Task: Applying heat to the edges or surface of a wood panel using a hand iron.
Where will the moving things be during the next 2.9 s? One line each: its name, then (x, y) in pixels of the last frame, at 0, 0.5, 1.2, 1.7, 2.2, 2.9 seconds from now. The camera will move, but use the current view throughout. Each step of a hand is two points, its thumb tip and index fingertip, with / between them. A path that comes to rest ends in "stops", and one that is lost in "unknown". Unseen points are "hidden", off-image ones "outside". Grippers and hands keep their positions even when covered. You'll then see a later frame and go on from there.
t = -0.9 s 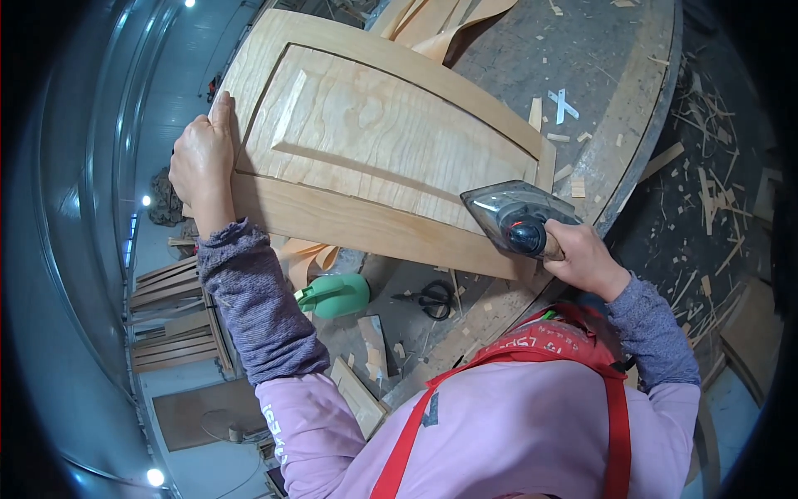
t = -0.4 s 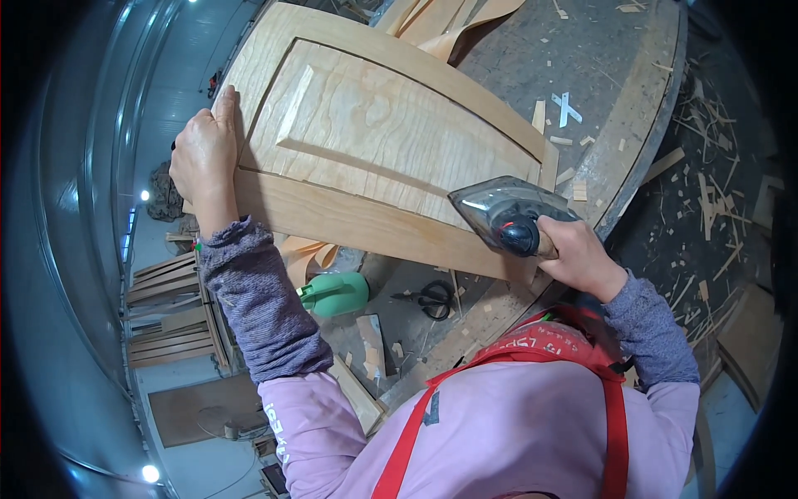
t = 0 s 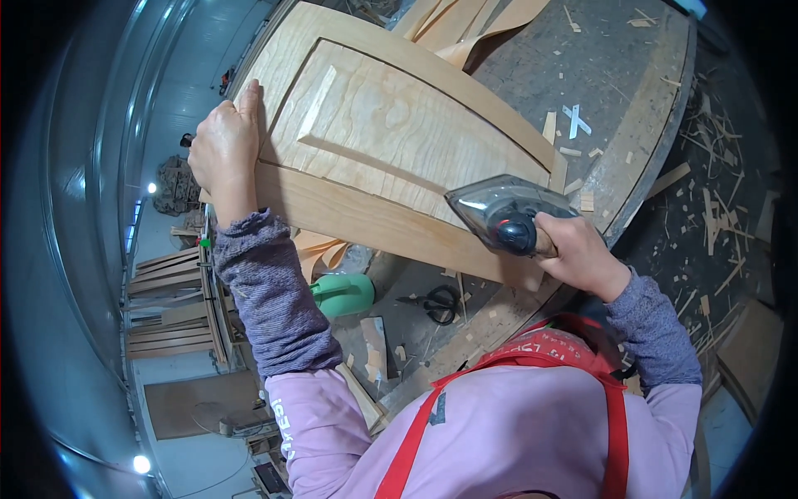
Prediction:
metal hand iron: (507, 215) (501, 214) (487, 203) (465, 194) (457, 190) (433, 174)
light wooden door panel: (399, 141) (393, 139) (385, 140) stops
right hand: (542, 258)/(543, 234) (538, 250)/(538, 227) (528, 240)/(526, 217) (511, 229)/(509, 203) (510, 222)/(503, 199) (492, 200)/(481, 176)

